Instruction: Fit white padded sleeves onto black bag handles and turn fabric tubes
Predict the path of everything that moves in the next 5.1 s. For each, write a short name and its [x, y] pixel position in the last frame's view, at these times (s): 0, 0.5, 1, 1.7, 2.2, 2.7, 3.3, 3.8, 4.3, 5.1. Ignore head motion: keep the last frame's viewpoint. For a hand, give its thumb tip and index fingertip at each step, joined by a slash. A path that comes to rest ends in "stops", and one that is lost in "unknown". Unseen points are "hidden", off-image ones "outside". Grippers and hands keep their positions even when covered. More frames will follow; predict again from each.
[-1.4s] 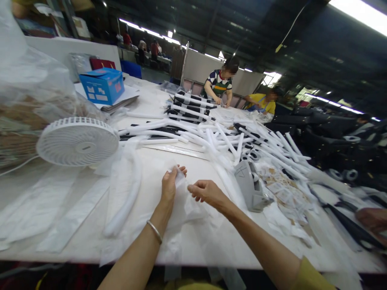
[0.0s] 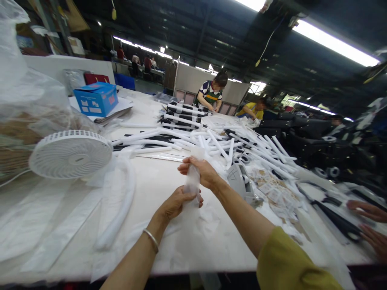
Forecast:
bunch of white fabric sleeves: [191, 193] [206, 176] [218, 179] [199, 204] [200, 195] [197, 203] [188, 207] [186, 203] [185, 206] [182, 206]
left hand: [197, 194]/[199, 194] [197, 191]/[204, 200] [201, 214]/[201, 211] [194, 196]/[204, 188] [201, 196]/[206, 197] [202, 210]/[209, 201] [201, 202]/[203, 200] [186, 188]/[188, 180] [185, 183]/[185, 169] [183, 184]/[186, 172]
right hand: [189, 155]/[186, 161] [219, 122]/[213, 126] [250, 119]/[243, 121] [196, 151]/[191, 156] [207, 130]/[200, 131] [206, 150]/[200, 153] [226, 151]/[223, 152] [217, 141]/[212, 143] [214, 176]/[217, 176] [215, 181]/[217, 180]

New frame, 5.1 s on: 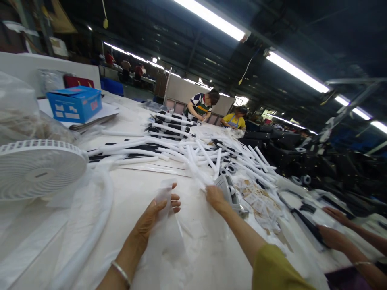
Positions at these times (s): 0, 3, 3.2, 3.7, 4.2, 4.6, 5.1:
bunch of white fabric sleeves: [166, 226] [166, 237] [170, 233] [170, 227] [178, 219] [180, 210] [184, 209]
single white fabric sleeve: [212, 211] [233, 215] [201, 214] hidden hidden hidden hidden
left hand: [168, 200]/[173, 186] [180, 202]/[184, 199] [184, 204]/[191, 205] [177, 196]/[180, 203] [185, 207]/[188, 222] [187, 210]/[191, 221] [189, 216]/[195, 211]
right hand: [203, 193]/[205, 192] [227, 200]/[216, 190] [201, 211]/[189, 201] [184, 211]/[183, 207] [175, 192]/[172, 194] [180, 179]/[176, 179] [181, 187]/[174, 190]

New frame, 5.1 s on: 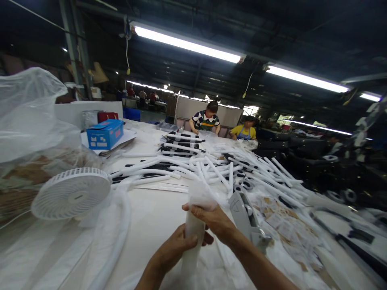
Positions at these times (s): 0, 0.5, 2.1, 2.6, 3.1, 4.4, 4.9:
bunch of white fabric sleeves: [194, 230] [192, 230] [197, 245] [202, 251] [205, 257] [213, 255] [210, 271]
left hand: [199, 238]/[207, 233] [199, 226]/[205, 235] [197, 242]/[209, 255] [199, 250]/[204, 256] outside/[219, 278] [208, 257]/[206, 264] [194, 227]/[196, 227]
right hand: [190, 207]/[185, 209] [205, 215]/[204, 199] [201, 231]/[199, 238] [204, 229]/[194, 223] [206, 234]/[195, 225] [200, 227]/[194, 234] [194, 243]/[191, 254]

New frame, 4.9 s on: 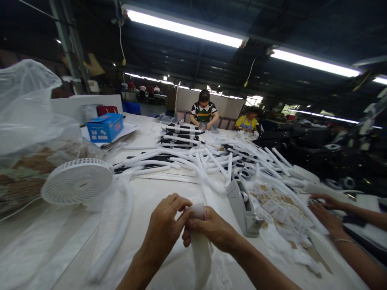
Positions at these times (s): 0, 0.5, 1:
bunch of white fabric sleeves: [201, 246] [199, 246] [196, 210]
left hand: [189, 210]/[191, 210] [189, 205]/[188, 204] [207, 218]/[214, 211]
right hand: [187, 222]/[185, 232] [184, 231]/[182, 237] [197, 155]/[191, 158]

